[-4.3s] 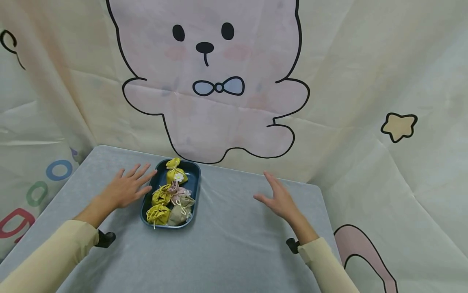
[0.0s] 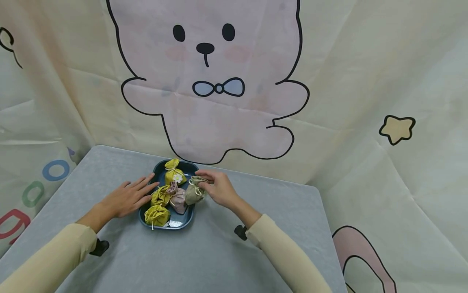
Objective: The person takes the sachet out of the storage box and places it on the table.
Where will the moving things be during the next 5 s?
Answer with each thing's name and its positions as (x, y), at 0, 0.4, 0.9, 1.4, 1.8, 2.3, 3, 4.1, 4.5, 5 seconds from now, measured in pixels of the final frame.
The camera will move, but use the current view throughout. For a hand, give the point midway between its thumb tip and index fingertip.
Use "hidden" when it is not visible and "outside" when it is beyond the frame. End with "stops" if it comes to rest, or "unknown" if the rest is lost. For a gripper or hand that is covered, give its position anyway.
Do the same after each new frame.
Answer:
beige drawstring sachet: (195, 192) (214, 186) (229, 186) (234, 189) (236, 185) stops
right hand: (199, 180) (219, 173) (236, 175) (241, 180) (238, 176) (208, 179) (168, 198) (152, 212) (154, 211) (162, 204)

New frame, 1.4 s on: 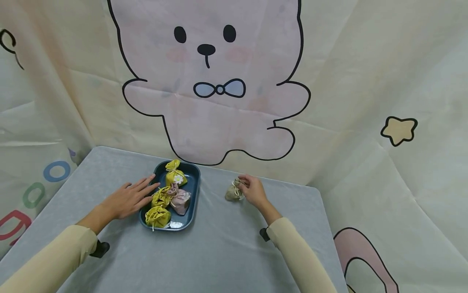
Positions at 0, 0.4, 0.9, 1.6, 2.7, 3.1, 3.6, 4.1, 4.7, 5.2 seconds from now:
yellow drawstring sachet: (157, 216) (157, 216) (157, 216) (157, 216) (154, 216) (156, 217) (165, 213) (182, 198) (208, 186) (215, 188)
right hand: (241, 181) (239, 177) (209, 180) (169, 199) (153, 213) (155, 212) (163, 205) (183, 188) (210, 177) (218, 178)

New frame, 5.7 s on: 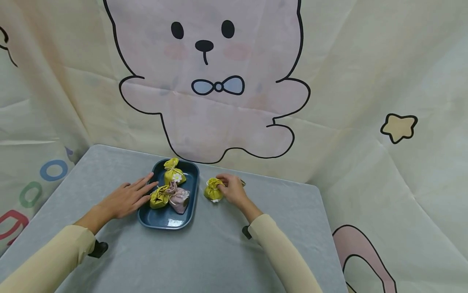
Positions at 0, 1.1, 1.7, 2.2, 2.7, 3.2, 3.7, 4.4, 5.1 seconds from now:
pink drawstring sachet: (178, 199) (178, 199) (178, 199) (175, 195) (175, 196) (177, 198) (177, 197) (189, 194) (207, 205)
right hand: (219, 182) (191, 179) (173, 187) (168, 190) (168, 190) (173, 189) (175, 187) (186, 182) (204, 192)

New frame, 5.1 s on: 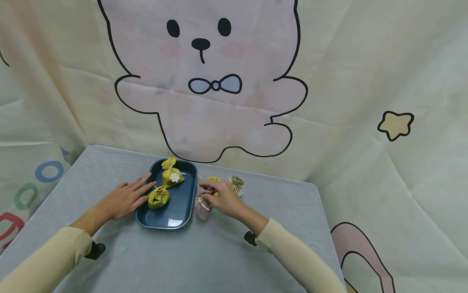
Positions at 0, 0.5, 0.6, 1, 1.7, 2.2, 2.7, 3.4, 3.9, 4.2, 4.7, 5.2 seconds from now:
yellow drawstring sachet: (159, 198) (159, 198) (159, 198) (159, 198) (159, 198) (159, 198) (159, 198) (155, 198) (156, 199) (154, 204) (158, 199) (170, 194)
right hand: (202, 192) (201, 200) (201, 201) (199, 199) (178, 191) (164, 191) (157, 193) (153, 194) (155, 197) (155, 198) (159, 193) (172, 187)

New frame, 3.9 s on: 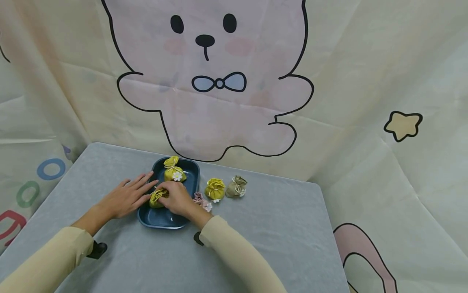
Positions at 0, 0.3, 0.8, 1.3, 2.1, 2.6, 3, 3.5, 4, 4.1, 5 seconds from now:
yellow drawstring sachet: (158, 199) (157, 204) (161, 199) (173, 194) (207, 193) (219, 196) (224, 203) (223, 210) (223, 211) (223, 211) (221, 207)
right hand: (157, 196) (157, 198) (162, 192) (175, 186) (211, 184) (226, 189) (229, 197) (227, 204) (227, 205) (227, 204) (211, 180)

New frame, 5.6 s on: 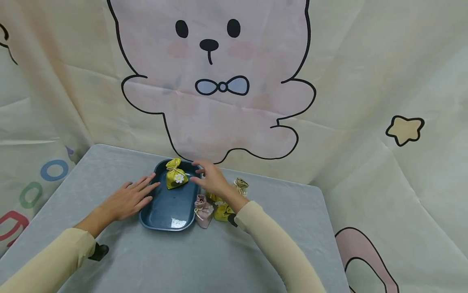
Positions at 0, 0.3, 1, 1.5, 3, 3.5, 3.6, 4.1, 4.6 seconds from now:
yellow sachet with white flower: (175, 176) (175, 176) (175, 176) (174, 175) (175, 177) (175, 177) (176, 176) (187, 169) (213, 175)
right hand: (192, 172) (187, 169) (178, 166) (174, 166) (177, 169) (176, 168) (177, 167) (191, 161) (219, 167)

